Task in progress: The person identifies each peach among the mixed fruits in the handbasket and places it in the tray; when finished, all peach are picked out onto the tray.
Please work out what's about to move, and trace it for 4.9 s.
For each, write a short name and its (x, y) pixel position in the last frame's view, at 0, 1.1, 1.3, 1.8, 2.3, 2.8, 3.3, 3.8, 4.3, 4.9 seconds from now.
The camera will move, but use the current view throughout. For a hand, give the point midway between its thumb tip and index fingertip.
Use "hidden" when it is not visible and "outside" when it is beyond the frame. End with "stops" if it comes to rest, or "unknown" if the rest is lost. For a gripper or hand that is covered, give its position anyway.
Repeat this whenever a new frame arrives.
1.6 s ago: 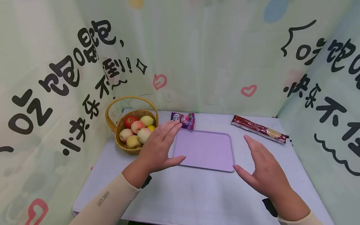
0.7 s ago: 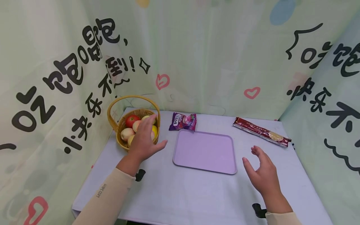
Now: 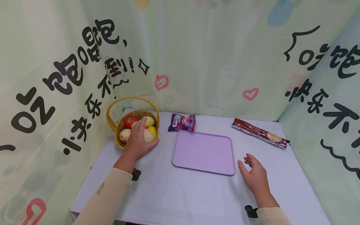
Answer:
pale peach with pink blush: (147, 136) (146, 135) (147, 136) (147, 135) (147, 135) (147, 136) (145, 137) (154, 133) (174, 131) (182, 135)
left hand: (159, 128) (157, 130) (157, 132) (157, 134) (157, 134) (156, 134) (155, 135) (163, 131) (183, 130) (190, 134)
right hand: (246, 155) (238, 167) stops

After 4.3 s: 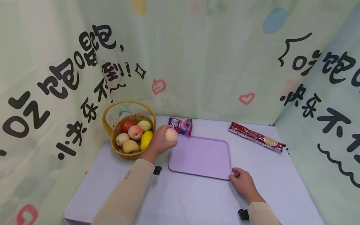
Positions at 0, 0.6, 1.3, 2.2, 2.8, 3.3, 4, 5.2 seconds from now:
pale peach with pink blush: (170, 135) (178, 139) (184, 144) (184, 144) (183, 146) stops
left hand: (179, 134) (187, 137) (193, 143) (193, 141) (192, 140) (191, 140) (181, 134) (153, 121)

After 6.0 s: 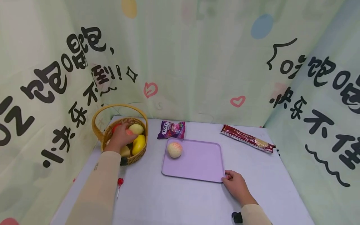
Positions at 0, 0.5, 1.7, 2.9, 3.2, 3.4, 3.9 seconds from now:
pink-red peach: (128, 134) (128, 135) (128, 135) (130, 133) (135, 131) (139, 131) (153, 133)
left hand: (139, 129) (139, 132) (137, 133) (140, 130) (145, 129) (149, 129) (162, 131)

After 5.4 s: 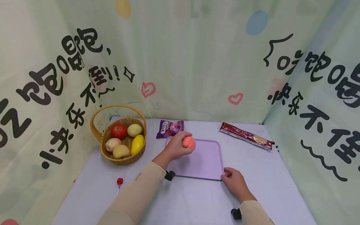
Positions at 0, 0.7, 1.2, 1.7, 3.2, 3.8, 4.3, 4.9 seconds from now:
pink-red peach: (188, 144) (193, 147) (196, 150) (197, 152) (194, 156) (190, 155) stops
left hand: (197, 142) (202, 144) (205, 147) (206, 149) (205, 147) (202, 144) (194, 142) (180, 140)

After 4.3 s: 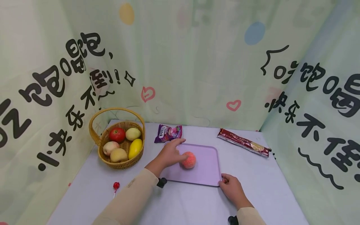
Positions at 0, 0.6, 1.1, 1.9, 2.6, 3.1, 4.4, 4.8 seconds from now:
left hand: (192, 146) (178, 144) (162, 141) (140, 135) (129, 141) (131, 146) (131, 151) (130, 150)

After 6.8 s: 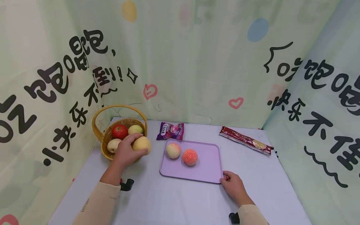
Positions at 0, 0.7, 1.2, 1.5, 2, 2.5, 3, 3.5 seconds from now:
yellowish peach: (142, 146) (159, 154) (165, 158) (166, 159) (167, 162) (168, 165) stops
left hand: (151, 141) (168, 150) (173, 153) (175, 154) (176, 156) (177, 159) stops

